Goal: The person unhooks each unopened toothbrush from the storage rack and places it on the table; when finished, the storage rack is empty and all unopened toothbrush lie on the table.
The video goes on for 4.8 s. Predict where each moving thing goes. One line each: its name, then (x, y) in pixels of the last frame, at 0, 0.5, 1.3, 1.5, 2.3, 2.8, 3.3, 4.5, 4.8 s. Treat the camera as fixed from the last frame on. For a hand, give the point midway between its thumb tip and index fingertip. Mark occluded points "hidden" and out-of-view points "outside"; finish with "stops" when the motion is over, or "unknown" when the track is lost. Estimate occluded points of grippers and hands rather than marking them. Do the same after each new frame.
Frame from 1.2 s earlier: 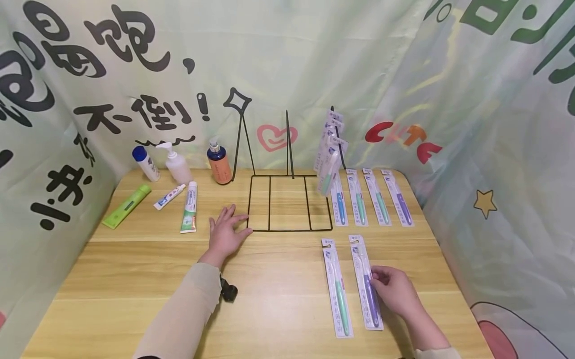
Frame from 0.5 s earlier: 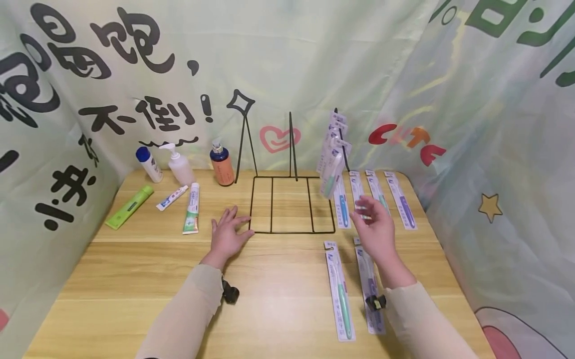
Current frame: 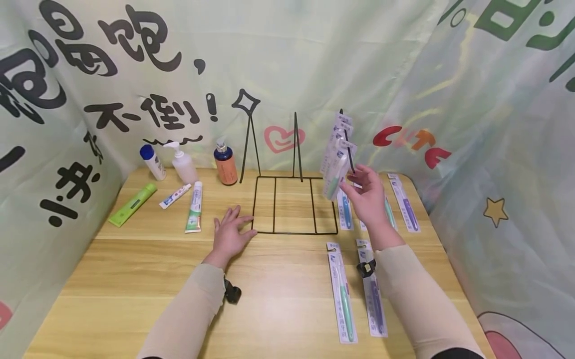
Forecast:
packaged green toothbrush: (337, 172) (337, 171) (342, 176) (346, 179) (404, 237) (402, 288) (400, 290) (404, 320) (404, 320)
right hand: (354, 175) (347, 176) (352, 182) (356, 185) (418, 238) (414, 280) (417, 281) (352, 158) (345, 159)

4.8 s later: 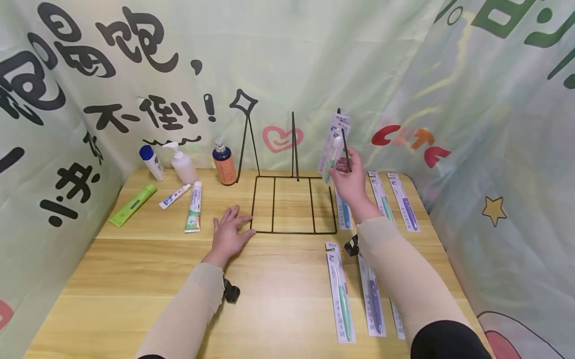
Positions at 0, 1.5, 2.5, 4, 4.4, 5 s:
packaged green toothbrush: (333, 158) (357, 165) (424, 286) hidden hidden hidden
right hand: (343, 158) (365, 173) (436, 277) (357, 160) (341, 146) (337, 153)

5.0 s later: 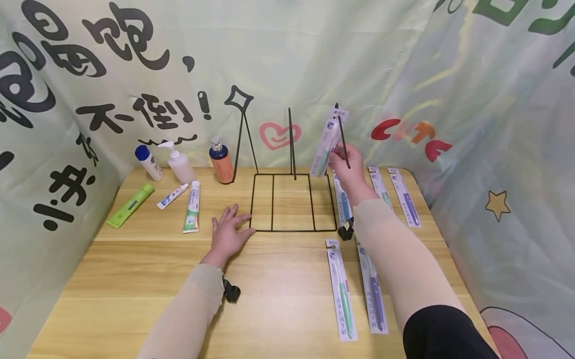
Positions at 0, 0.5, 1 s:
packaged green toothbrush: (329, 144) (340, 152) (409, 171)
right hand: (336, 149) (349, 155) (423, 175)

